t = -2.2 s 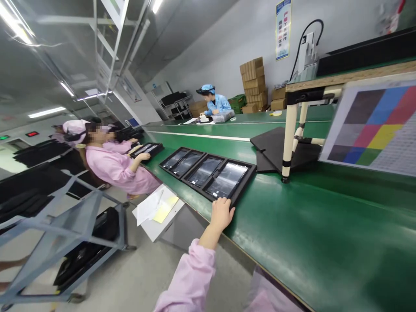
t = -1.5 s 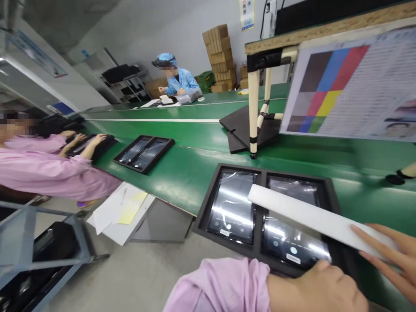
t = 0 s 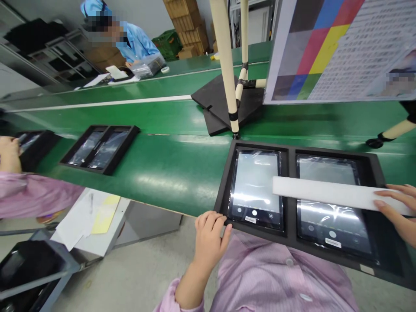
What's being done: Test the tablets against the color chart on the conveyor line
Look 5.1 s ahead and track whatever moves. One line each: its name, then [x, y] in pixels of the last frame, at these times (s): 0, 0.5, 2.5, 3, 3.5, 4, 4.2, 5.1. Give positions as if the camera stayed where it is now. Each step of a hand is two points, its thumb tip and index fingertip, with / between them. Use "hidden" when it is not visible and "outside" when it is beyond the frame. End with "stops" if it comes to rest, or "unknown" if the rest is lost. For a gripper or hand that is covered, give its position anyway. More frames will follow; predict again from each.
white foam strip: [341, 195] [331, 188] outside stops
black foam tray: [292, 195] [292, 195] [292, 195] [297, 195] [338, 237] stops
black tablet: [257, 189] [257, 189] [257, 189] [262, 192] [257, 196] [274, 195] [383, 222] outside
black tablet: [332, 205] [332, 205] [332, 205] [331, 198] [354, 210] stops
left hand: [226, 223]/[227, 219] [321, 257]/[328, 244] [267, 238]/[272, 223] [238, 219]/[226, 199] [238, 200]/[235, 195] [245, 216]/[238, 192] [274, 231]/[264, 197] [319, 223]/[283, 199]
right hand: [377, 201]/[375, 197] [362, 188]/[355, 184] outside [353, 229]/[372, 197] [377, 219]/[376, 200] outside outside unknown

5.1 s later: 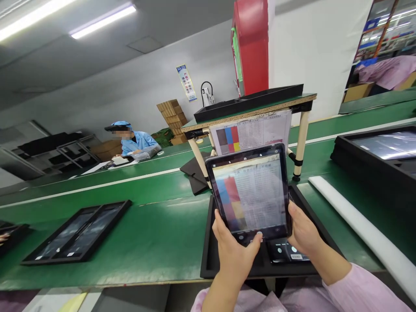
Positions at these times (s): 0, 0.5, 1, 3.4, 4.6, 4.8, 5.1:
black tablet: [250, 196] [250, 196] [260, 214] [223, 235] stops
black tablet: [287, 243] [287, 243] [287, 243] [252, 189] [259, 191] stops
left hand: [250, 229]/[213, 210] [245, 231]/[214, 208] [228, 229]/[222, 213] unknown
right hand: [287, 200]/[267, 198] [290, 201]/[264, 196] [297, 203]/[283, 169] [311, 195]/[278, 197] [296, 194]/[273, 195] stops

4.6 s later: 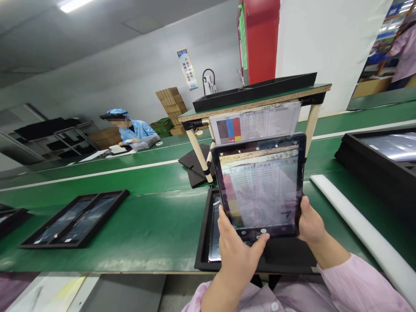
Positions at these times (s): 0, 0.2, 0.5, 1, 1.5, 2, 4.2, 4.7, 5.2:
black tablet: [260, 189] [260, 189] [259, 189] [259, 191] [273, 225] [284, 222] hidden hidden hidden
black foam tray: [78, 218] [78, 218] [78, 218] [78, 218] [78, 218] [78, 218] [78, 218] [89, 198] [126, 242]
black tablet: [62, 221] [62, 221] [62, 221] [62, 221] [62, 221] [62, 221] [62, 221] [81, 209] [104, 248]
black tablet: [91, 218] [91, 218] [91, 218] [91, 218] [91, 218] [91, 218] [91, 218] [110, 210] [158, 234]
left hand: [259, 228]/[217, 208] [261, 230]/[216, 209] [262, 230]/[216, 210] [236, 228]/[218, 207] [228, 225]/[229, 211] [255, 213]/[252, 207] [153, 226]/[147, 220] [128, 228]/[119, 228] [207, 254]/[203, 251]
right hand: [300, 195]/[274, 193] [300, 195]/[274, 193] [300, 195]/[273, 195] [302, 198]/[272, 201] [306, 214]/[291, 175] [325, 197]/[317, 180] unknown

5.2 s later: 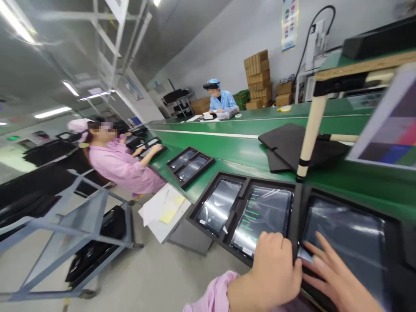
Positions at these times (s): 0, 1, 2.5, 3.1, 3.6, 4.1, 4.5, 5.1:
black foam tray: [242, 215] outside outside outside outside outside outside outside
black tablet: [218, 205] [359, 256] [376, 268] [379, 271] [363, 265] [369, 270] [365, 267] [364, 268]
black tablet: [261, 218] outside outside outside outside outside outside outside
left hand: [297, 264]/[289, 256] [285, 241]/[276, 241] [291, 248]/[280, 234] [301, 252]/[285, 235] unknown

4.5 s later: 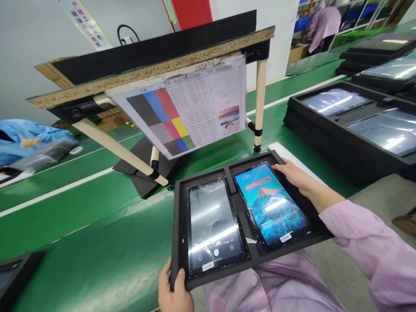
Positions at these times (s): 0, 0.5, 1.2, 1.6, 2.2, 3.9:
white foam strip: [304, 170] [304, 170] [304, 170] [304, 170] [285, 173] [264, 188]
left hand: [177, 267]/[173, 260] [178, 268]/[173, 260] [178, 272]/[172, 262] [186, 266]/[190, 248] [175, 274]/[174, 250] [209, 271]/[215, 263]
right hand: [272, 163]/[270, 162] [273, 164]/[272, 162] [274, 177]/[271, 184] [309, 182]/[315, 173] [309, 183]/[296, 168] [281, 181]/[274, 183]

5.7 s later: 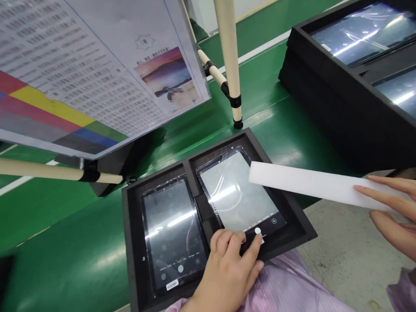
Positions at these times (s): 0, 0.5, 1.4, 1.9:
white foam strip: [328, 186] [314, 185] [305, 169] [305, 169]
black foam tray: [209, 217] [209, 217] [204, 222] [203, 230]
black tablet: [173, 234] [173, 234] [170, 239] [168, 249]
black tablet: [239, 195] [239, 195] [238, 208] [242, 205]
left hand: [256, 256]/[259, 237] [217, 283]/[226, 265] [148, 297]/[131, 277] outside/[124, 277]
right hand: [372, 201]/[357, 191] [348, 198]/[338, 188] [268, 211]/[274, 173] [270, 208]/[275, 173]

